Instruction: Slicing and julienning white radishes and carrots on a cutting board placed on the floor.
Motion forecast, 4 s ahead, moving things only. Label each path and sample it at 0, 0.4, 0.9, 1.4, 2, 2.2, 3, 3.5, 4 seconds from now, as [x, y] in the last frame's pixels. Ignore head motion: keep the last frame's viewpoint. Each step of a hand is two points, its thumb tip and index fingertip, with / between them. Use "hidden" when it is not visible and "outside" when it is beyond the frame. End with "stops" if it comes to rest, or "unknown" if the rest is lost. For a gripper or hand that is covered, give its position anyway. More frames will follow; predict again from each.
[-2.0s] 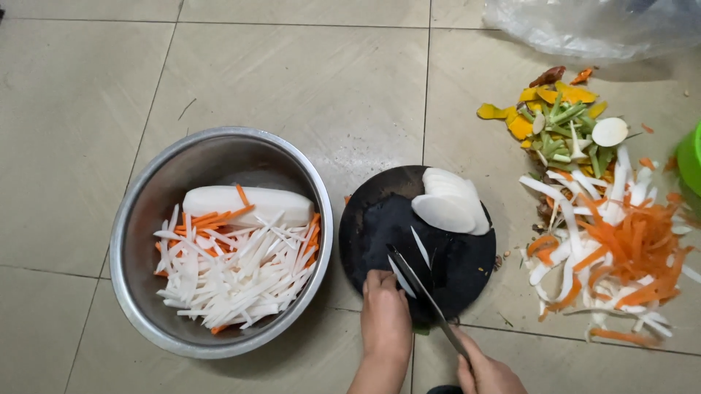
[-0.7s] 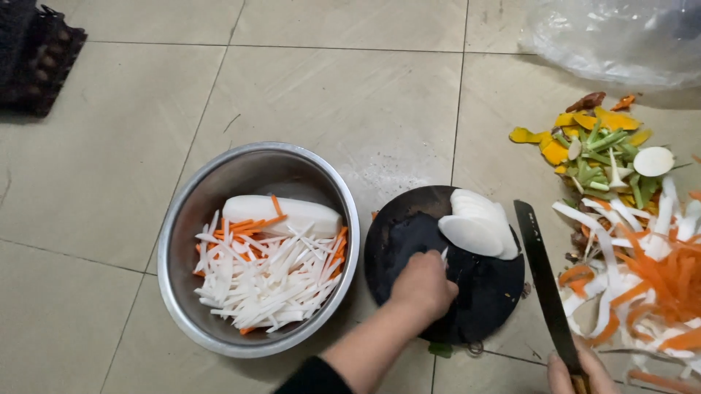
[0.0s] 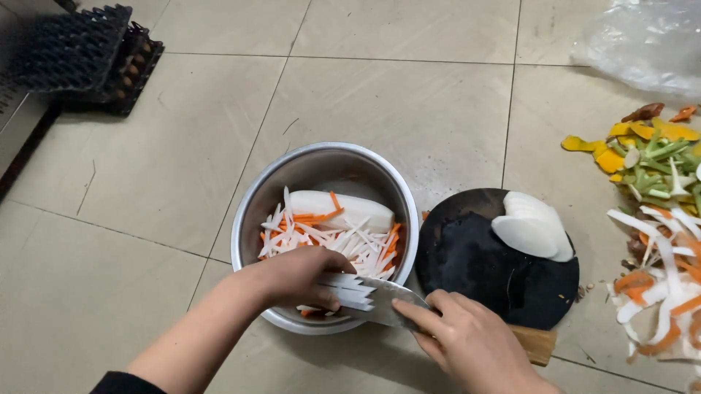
cleaver with wooden handle: [396, 305] [391, 312] [413, 339] [591, 340] [590, 348] [527, 315] [511, 317] [499, 314] [494, 291]
bunch of white radish strips: [348, 291] [344, 287] [310, 277] hidden hidden hidden hidden hidden hidden
oval white radish slice: [524, 236] [524, 236] [524, 236] [524, 236] [514, 284] [489, 282] [481, 287] stops
left hand: [327, 310]/[346, 281] [320, 302]/[332, 280] [297, 264]/[308, 260] [472, 259]/[482, 248] [493, 269]/[493, 266] [470, 271]/[469, 256] [481, 311]/[468, 265] [476, 288]/[465, 261] [473, 293]/[463, 265]
right hand: [423, 335]/[400, 303] [418, 341]/[398, 311] [467, 388]/[453, 352] outside outside outside/[566, 367] [551, 384]/[540, 342] [541, 386]/[531, 344] [529, 352]/[518, 316]

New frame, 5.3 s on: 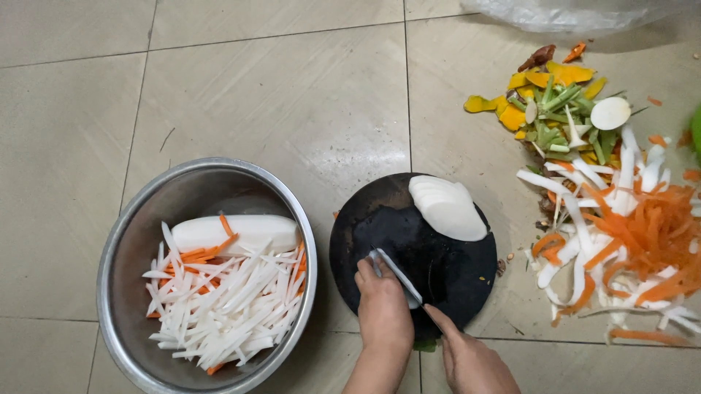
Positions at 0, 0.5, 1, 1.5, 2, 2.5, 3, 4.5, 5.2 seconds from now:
cleaver with wooden handle: [407, 287] [414, 293] [411, 277] [411, 292] [412, 295] [408, 286] [410, 295] [479, 293] [360, 295]
oval white radish slice: [396, 278] [397, 280] [393, 281] [393, 283] [390, 281] [385, 279] [393, 271] [407, 259] [160, 306]
left hand: [388, 268]/[377, 266] [387, 273]/[377, 264] [382, 274]/[375, 267] [381, 272]/[380, 271] [381, 284]/[377, 272] [378, 280]/[375, 276] [376, 281]/[378, 277] [406, 280]/[395, 269] [174, 299]/[174, 295]
right hand: [449, 349]/[436, 310] [459, 362]/[446, 321] [451, 344]/[437, 306] [450, 354]/[436, 314] [454, 359]/[438, 317] [443, 345]/[433, 309] [458, 362]/[440, 321] [506, 354]/[507, 328] [410, 359]/[408, 319]

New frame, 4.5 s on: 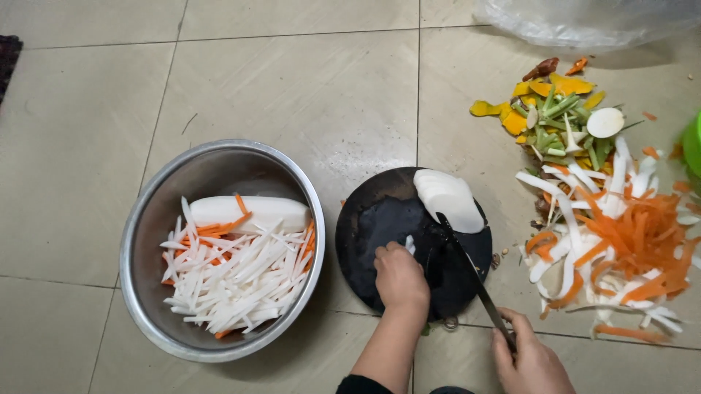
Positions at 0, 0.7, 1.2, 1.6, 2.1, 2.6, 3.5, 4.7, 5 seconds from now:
cleaver with wooden handle: [478, 282] [366, 274] [296, 314] [285, 320] [271, 353] [322, 351] [344, 351] [551, 272] [584, 277]
oval white radish slice: [411, 246] [188, 262] [147, 245] [249, 301] [216, 277] hidden hidden hidden hidden
oval white radish slice: [456, 211] [456, 211] [456, 211] [456, 211] [456, 211] [456, 211] [456, 211] [456, 211] [471, 214]
left hand: [408, 267]/[398, 256] [194, 261]/[193, 259] [149, 256]/[147, 227] [221, 306]/[223, 259] [203, 294]/[201, 292] [237, 251]/[236, 241] [257, 244]/[256, 246] [446, 218]/[453, 202] [462, 208]/[469, 195]
right hand: [499, 340]/[502, 317] [410, 334]/[409, 298] [350, 350]/[335, 301] [334, 351]/[317, 301] [332, 374]/[305, 325] [380, 383]/[354, 335] [403, 386]/[380, 336] [552, 338]/[567, 311] [570, 332]/[584, 311]

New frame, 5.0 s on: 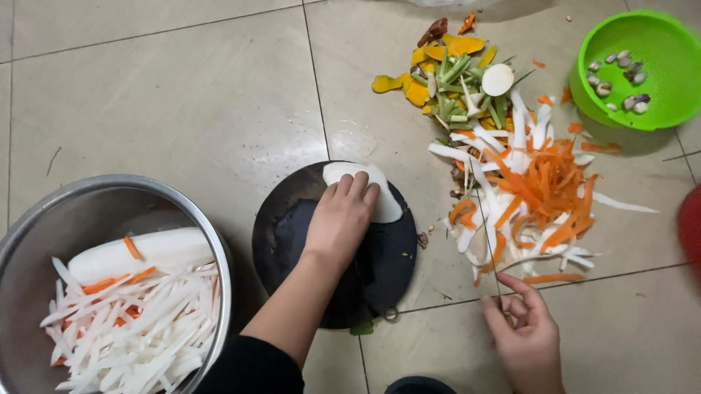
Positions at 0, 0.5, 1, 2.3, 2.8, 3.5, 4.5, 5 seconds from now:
cleaver with wooden handle: [490, 246] [472, 243] [470, 243] [342, 296] [336, 288] [335, 270] [328, 282] [325, 269]
oval white radish slice: [380, 205] [379, 204] [383, 214] [319, 268] stops
left hand: [363, 205]/[366, 190] [359, 205]/[362, 190] [364, 204]/[363, 193] [310, 293]/[288, 253] [306, 283]/[287, 255] [302, 285]/[286, 256] [297, 273]/[282, 255] [297, 282]/[284, 262]
right hand: [486, 306]/[496, 280] [473, 310]/[483, 280] [470, 311]/[482, 283] [378, 344]/[364, 304] [376, 338]/[362, 301] [370, 330]/[358, 294] [375, 343]/[356, 305] [364, 329]/[350, 292]

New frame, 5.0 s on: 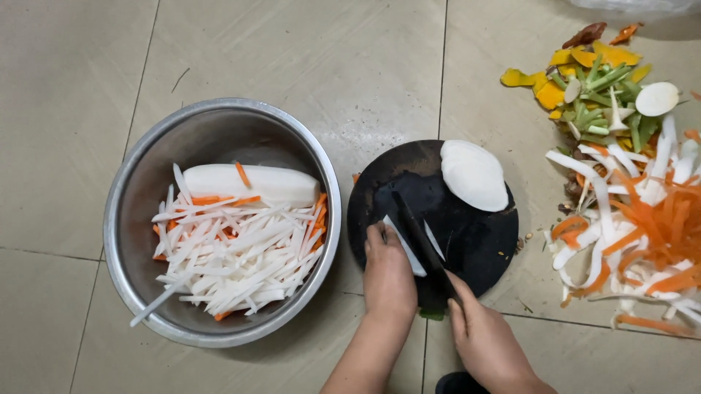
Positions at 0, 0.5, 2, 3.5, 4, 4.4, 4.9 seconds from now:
cleaver with wooden handle: [425, 247] [413, 254] [412, 264] [463, 274] [285, 307] [270, 337] [359, 275]
oval white radish slice: [405, 247] [404, 248] [401, 251] [444, 238] [245, 291] [174, 254] hidden
left hand: [396, 251]/[386, 229] [396, 250]/[385, 229] [390, 249]/[393, 247] [342, 235]/[335, 220] [226, 332]/[246, 281] [187, 268]/[172, 275] [143, 290]/[142, 282]
right hand: [454, 315]/[445, 277] [446, 320]/[437, 281] [442, 328]/[431, 287] [503, 346]/[530, 290] [331, 337]/[315, 270] [343, 367]/[323, 300] [407, 333]/[412, 275]

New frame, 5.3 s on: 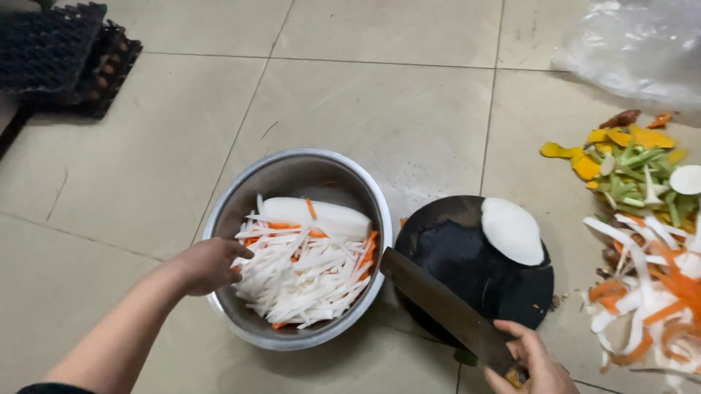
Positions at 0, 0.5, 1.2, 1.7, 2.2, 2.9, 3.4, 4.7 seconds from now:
cleaver with wooden handle: [451, 312] [623, 324] [644, 326] [528, 315] [493, 322] [492, 305] [486, 307] [480, 302]
oval white radish slice: [513, 233] [513, 233] [541, 246] [478, 291] [473, 293] [470, 294] [474, 294] [465, 288]
left hand: [233, 279]/[246, 260] [512, 252]/[516, 251] [532, 243]/[535, 234] [459, 314]/[469, 299] [465, 303]/[460, 270] [463, 296]/[455, 273] [465, 294]/[457, 268] [460, 289]/[452, 270]
right hand: [493, 377]/[504, 328] [599, 389]/[623, 379] [620, 390]/[642, 383] [550, 385]/[549, 363] [522, 393]/[515, 347] [521, 376]/[513, 341] [517, 372]/[508, 340] [511, 370]/[500, 337]

